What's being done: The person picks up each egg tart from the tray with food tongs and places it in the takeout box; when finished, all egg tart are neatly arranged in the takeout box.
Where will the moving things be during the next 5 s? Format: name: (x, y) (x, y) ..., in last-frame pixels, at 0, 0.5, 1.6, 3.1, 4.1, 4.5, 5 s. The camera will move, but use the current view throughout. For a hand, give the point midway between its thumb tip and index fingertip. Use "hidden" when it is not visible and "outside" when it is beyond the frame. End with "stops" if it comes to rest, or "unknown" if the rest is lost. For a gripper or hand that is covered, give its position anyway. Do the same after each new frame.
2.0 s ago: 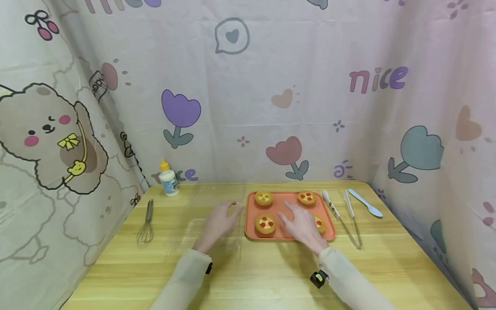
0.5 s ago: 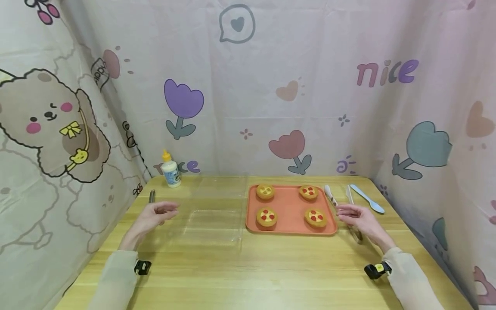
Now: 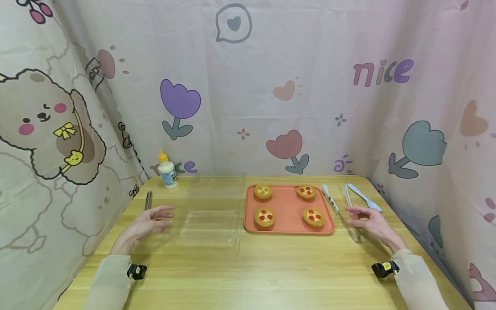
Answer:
metal food tongs with white tips: (341, 209) (341, 209) (342, 208) (348, 200) (347, 206) (349, 215) (347, 221)
right hand: (345, 217) (345, 224) (344, 222) (360, 218) (363, 214) (364, 219) (362, 225)

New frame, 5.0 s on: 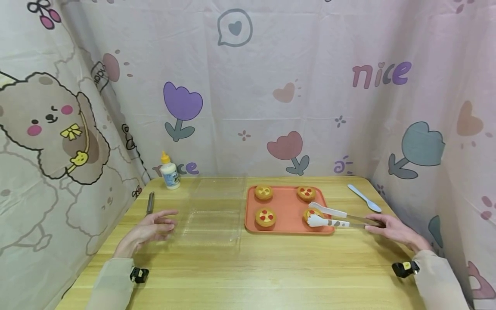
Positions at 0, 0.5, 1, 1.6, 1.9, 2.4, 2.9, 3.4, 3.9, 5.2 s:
metal food tongs with white tips: (346, 220) (343, 222) (343, 221) (342, 221) (340, 220) (333, 215) (317, 212) (299, 211) (290, 212) (265, 214)
egg tart with red fruit topping: (312, 218) (312, 218) (312, 218) (314, 217) (311, 216) (303, 210) (287, 207) (270, 207) (262, 208) (238, 211)
right hand: (362, 225) (357, 229) (352, 225) (352, 225) (350, 225) (342, 220) (326, 218) (306, 217) (296, 217) (270, 219)

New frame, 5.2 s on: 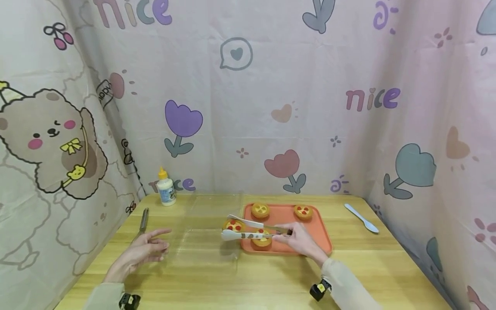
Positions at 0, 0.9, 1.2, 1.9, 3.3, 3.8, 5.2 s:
metal food tongs with white tips: (262, 231) (242, 226) (240, 226) (230, 226) (219, 225) (224, 224) (225, 224)
egg tart with red fruit topping: (234, 227) (216, 225) (213, 225) (205, 227) (198, 229) (202, 229) (196, 230)
right hand: (267, 236) (248, 230) (243, 229) (233, 228) (222, 225) (228, 223) (230, 224)

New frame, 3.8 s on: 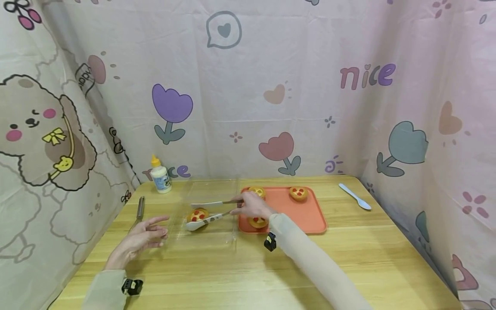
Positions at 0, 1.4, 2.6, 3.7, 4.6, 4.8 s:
metal food tongs with white tips: (220, 210) (221, 210) (221, 210) (240, 210) (268, 204) (272, 204)
right hand: (224, 209) (225, 210) (224, 209) (245, 213) (274, 207) (279, 206)

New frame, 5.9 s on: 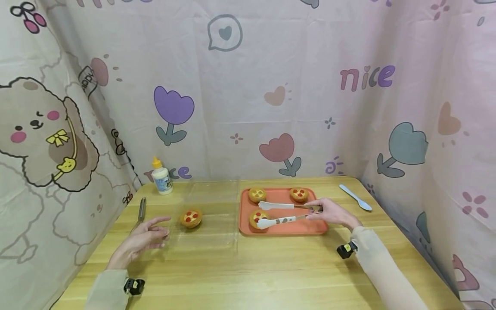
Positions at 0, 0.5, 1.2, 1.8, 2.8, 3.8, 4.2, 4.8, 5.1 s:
metal food tongs with white tips: (294, 213) (291, 216) (290, 216) (290, 215) (277, 214) (249, 219) (246, 221) (240, 222) (236, 221)
egg tart with red fruit topping: (259, 221) (259, 221) (259, 221) (259, 216) (243, 214) (217, 219) (213, 223) (207, 225) (203, 226)
right hand: (301, 215) (299, 218) (298, 219) (298, 217) (284, 215) (255, 223) (252, 224) (246, 224) (242, 224)

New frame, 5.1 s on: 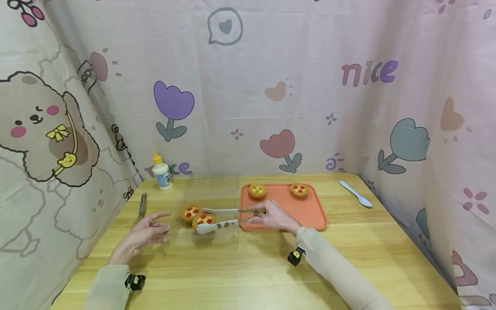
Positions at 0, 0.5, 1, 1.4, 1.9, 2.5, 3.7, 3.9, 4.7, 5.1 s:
metal food tongs with white tips: (236, 217) (234, 217) (231, 219) (235, 216) (234, 217) (234, 215) (260, 203) (267, 203) (290, 203) (298, 201)
right hand: (242, 220) (238, 220) (235, 220) (239, 219) (239, 219) (238, 218) (267, 208) (273, 207) (299, 207) (306, 206)

